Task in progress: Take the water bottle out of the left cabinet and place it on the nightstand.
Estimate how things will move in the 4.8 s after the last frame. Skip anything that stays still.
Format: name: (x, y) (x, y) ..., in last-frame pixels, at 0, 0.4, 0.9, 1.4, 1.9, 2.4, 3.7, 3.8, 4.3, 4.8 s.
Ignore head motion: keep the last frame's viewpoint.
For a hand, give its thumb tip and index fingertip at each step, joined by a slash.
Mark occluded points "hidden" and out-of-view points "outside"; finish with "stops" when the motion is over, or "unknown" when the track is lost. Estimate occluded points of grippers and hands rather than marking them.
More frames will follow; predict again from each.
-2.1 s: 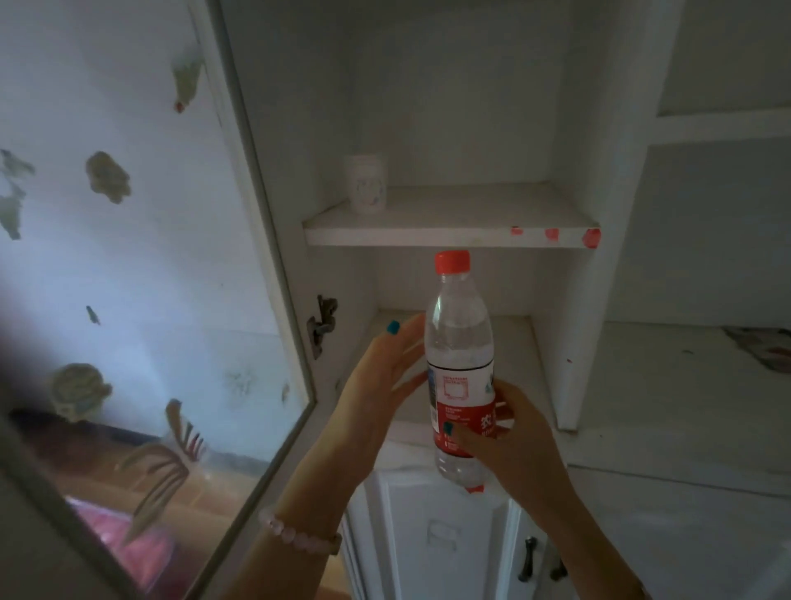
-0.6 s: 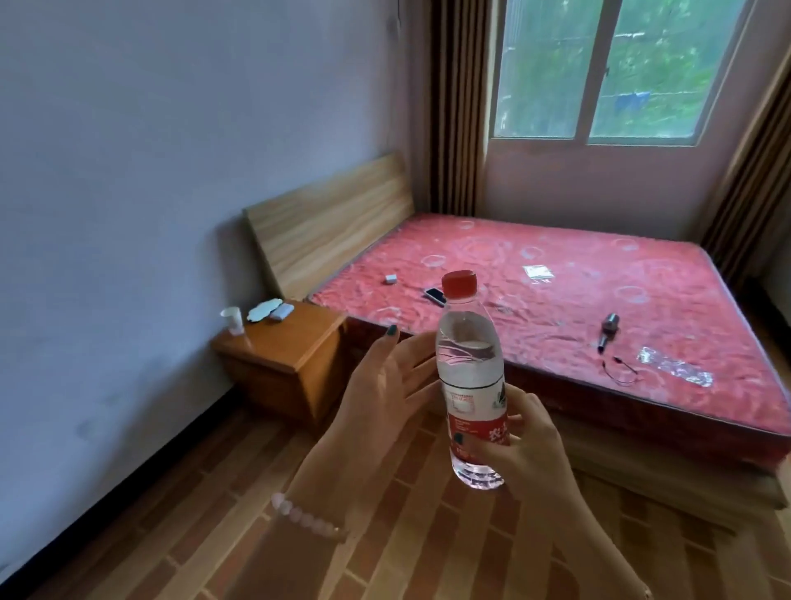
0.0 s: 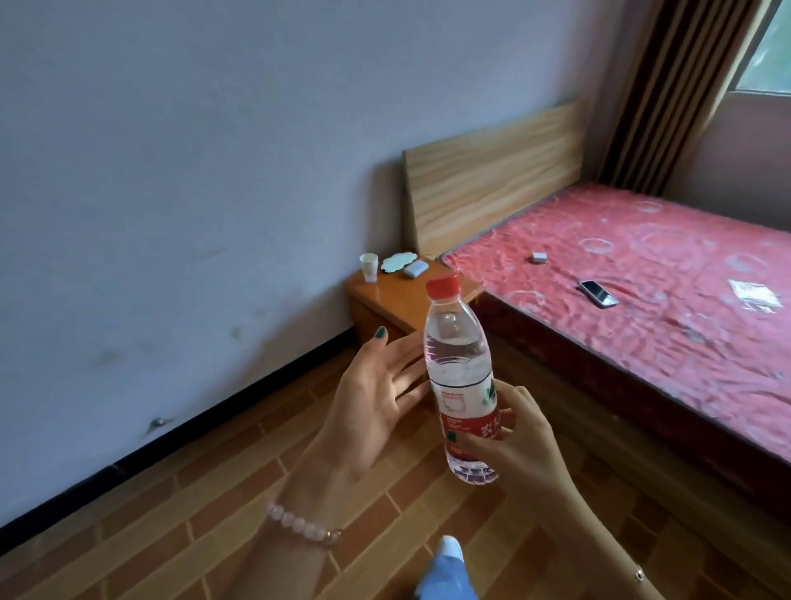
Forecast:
clear water bottle with red cap: (461, 381) (433, 285) (428, 260) (402, 239) (395, 248) (388, 259) (388, 266) stops
left hand: (391, 332)/(431, 334) (391, 242)/(410, 256) (395, 225)/(410, 235) (378, 214)/(390, 220) (378, 226)/(384, 225) (379, 249)/(374, 252) (389, 234)/(379, 235) (390, 224)/(381, 225) (385, 179)/(378, 178) (418, 166)/(419, 164)
right hand: (447, 440)/(468, 388) (429, 319)/(437, 286) (425, 279)/(433, 260) (399, 248)/(408, 238) (392, 254)/(399, 247) (388, 262)/(392, 259) (411, 235)/(412, 228) (413, 221)/(413, 213) (409, 168)/(413, 162) (441, 165)/(455, 156)

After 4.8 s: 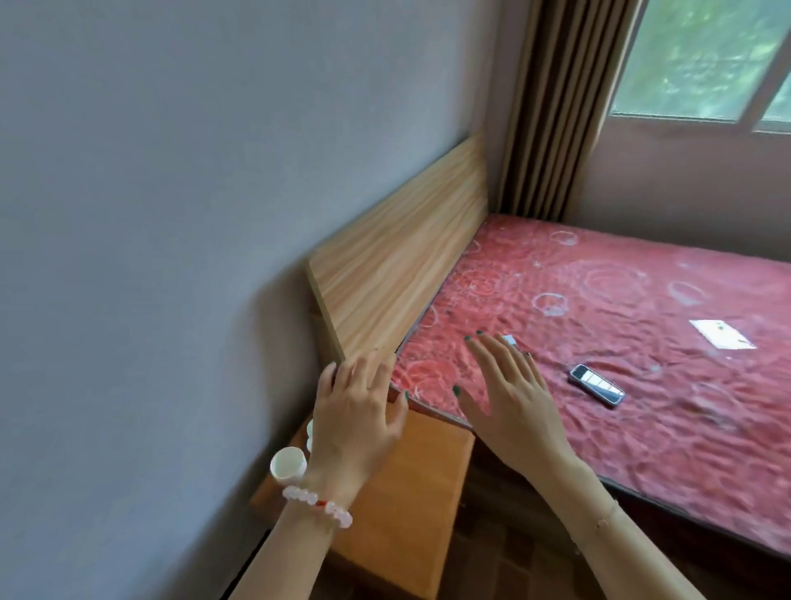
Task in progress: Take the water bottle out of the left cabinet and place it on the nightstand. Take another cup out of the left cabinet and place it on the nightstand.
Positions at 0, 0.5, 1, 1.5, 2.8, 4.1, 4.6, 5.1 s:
left hand: (400, 392)/(388, 364) (704, 483)/(677, 416) unknown
right hand: (457, 385)/(469, 340) outside unknown

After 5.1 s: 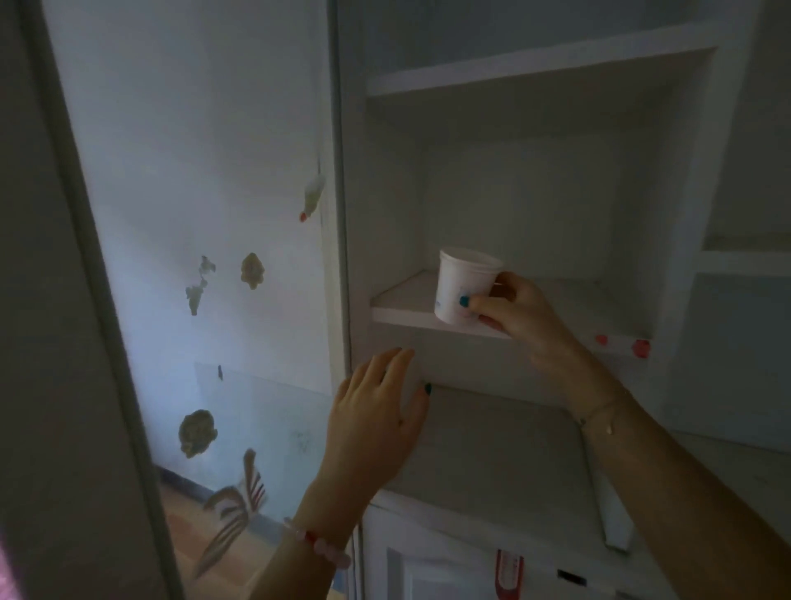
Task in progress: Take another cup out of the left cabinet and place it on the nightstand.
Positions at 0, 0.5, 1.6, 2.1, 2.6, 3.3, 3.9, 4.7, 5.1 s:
white paper cup: (466, 287) (493, 463) outside hidden hidden hidden hidden hidden hidden
left hand: (425, 387)/(415, 353) (460, 475)/(453, 441) unknown
right hand: (464, 302)/(472, 280) (489, 485)/(498, 437) outside unknown

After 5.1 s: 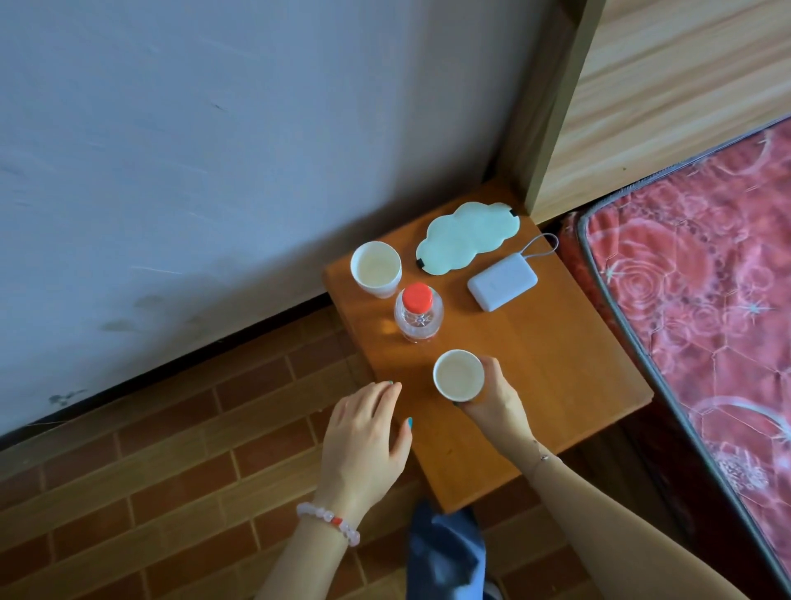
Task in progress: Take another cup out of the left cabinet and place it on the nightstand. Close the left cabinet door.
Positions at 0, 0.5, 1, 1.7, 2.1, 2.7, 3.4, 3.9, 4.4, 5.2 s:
left hand: (409, 424)/(398, 392) (430, 460)/(415, 414) outside unknown
right hand: (445, 399)/(468, 362) (520, 421)/(545, 372) outside unknown

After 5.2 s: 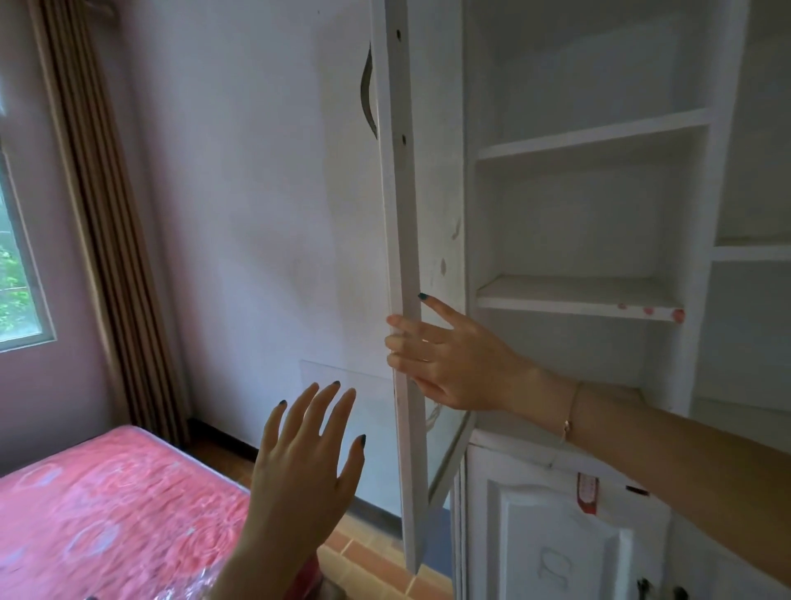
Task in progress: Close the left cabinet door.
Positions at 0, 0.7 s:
white cabinet door with glass pane: (425, 204) (591, 233)
left hand: (361, 433)/(349, 405) (560, 439)/(536, 399)
right hand: (413, 374)/(397, 355) (674, 373)/(661, 348)

